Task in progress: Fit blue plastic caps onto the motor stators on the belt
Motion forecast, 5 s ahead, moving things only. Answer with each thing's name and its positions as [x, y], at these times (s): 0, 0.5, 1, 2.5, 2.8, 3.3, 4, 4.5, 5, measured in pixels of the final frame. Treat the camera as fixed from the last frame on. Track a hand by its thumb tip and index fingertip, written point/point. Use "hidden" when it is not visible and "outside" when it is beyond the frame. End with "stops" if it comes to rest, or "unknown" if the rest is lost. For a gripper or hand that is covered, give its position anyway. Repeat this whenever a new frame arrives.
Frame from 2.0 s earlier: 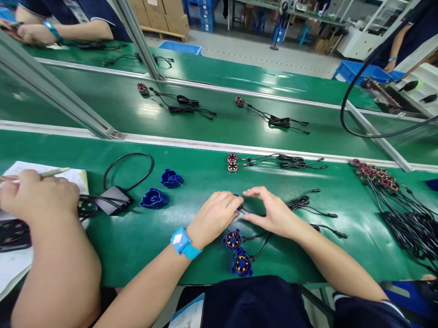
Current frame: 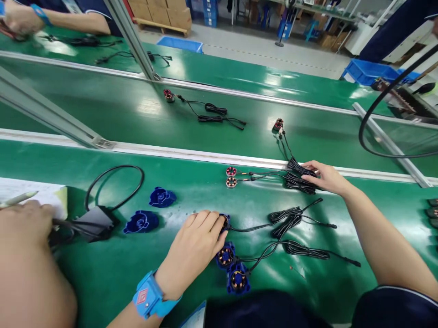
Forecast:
red stator pair with black cables: [292, 166] [293, 171] [292, 170] [282, 173] [286, 175] stops
red stator pair with black cables: [205, 111] [205, 111] [205, 111] [205, 111] [205, 111] [248, 118] [273, 131] [294, 163] [293, 166]
left hand: [223, 228]/[223, 219] [223, 231]/[225, 220] [209, 213]/[214, 213] [217, 218]/[217, 216] [211, 214]/[211, 215] [209, 205]/[209, 207] [211, 208]/[210, 208] [216, 212]/[213, 209] [217, 211]/[214, 210]
right hand: [303, 177]/[301, 168] [292, 147]/[300, 135] [271, 137]/[272, 131] [239, 175]/[236, 172] [261, 143]/[264, 124] [263, 127]/[272, 115] [284, 139]/[290, 133] [309, 171]/[310, 169] [281, 139]/[288, 125]

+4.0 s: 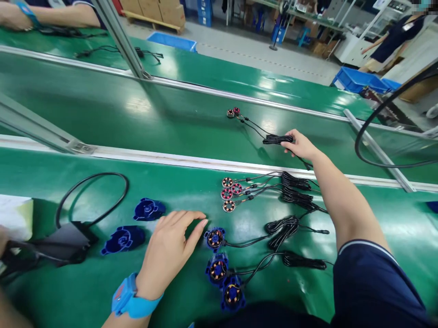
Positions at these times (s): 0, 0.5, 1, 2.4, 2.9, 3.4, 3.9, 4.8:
red stator pair with black cables: [270, 138] [289, 170] [288, 172] [281, 171] stops
left hand: [204, 222]/[203, 221] [209, 225]/[207, 222] [211, 225]/[208, 222] [230, 208]/[232, 203] [226, 205]/[229, 204] [226, 206]/[229, 204] [226, 206]/[229, 205] [208, 229]/[208, 208]
right hand: [280, 145]/[286, 139] [305, 178]/[305, 175] [277, 145]/[284, 130] [248, 190]/[245, 189] [242, 192]/[240, 192] [241, 192]/[238, 192] [240, 191]/[235, 191] [294, 264]/[285, 219]

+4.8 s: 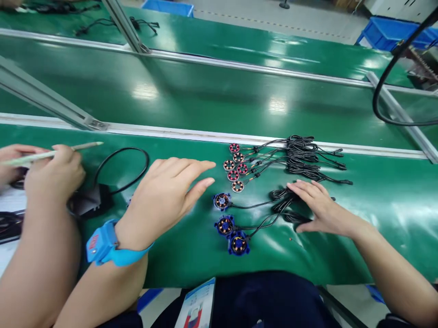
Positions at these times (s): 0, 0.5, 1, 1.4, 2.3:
red stator pair with black cables: [287, 157] [287, 157] [287, 157] [287, 157] [297, 177]
red stator pair with black cables: [287, 143] [287, 143] [287, 143] [287, 143] [297, 167]
red stator pair with black cables: [287, 168] [287, 168] [287, 168] [287, 168] [297, 186]
bunch of blue-capped stators with cables: [227, 225] [244, 225] [374, 204] outside outside
left hand: [211, 183]/[211, 169] [200, 200]/[202, 189] [205, 202]/[207, 191] [224, 195]/[224, 186] [215, 192]/[215, 183]
right hand: [297, 227]/[289, 187] [333, 234]/[319, 217] outside [355, 168]/[367, 148] [303, 196]/[307, 163]

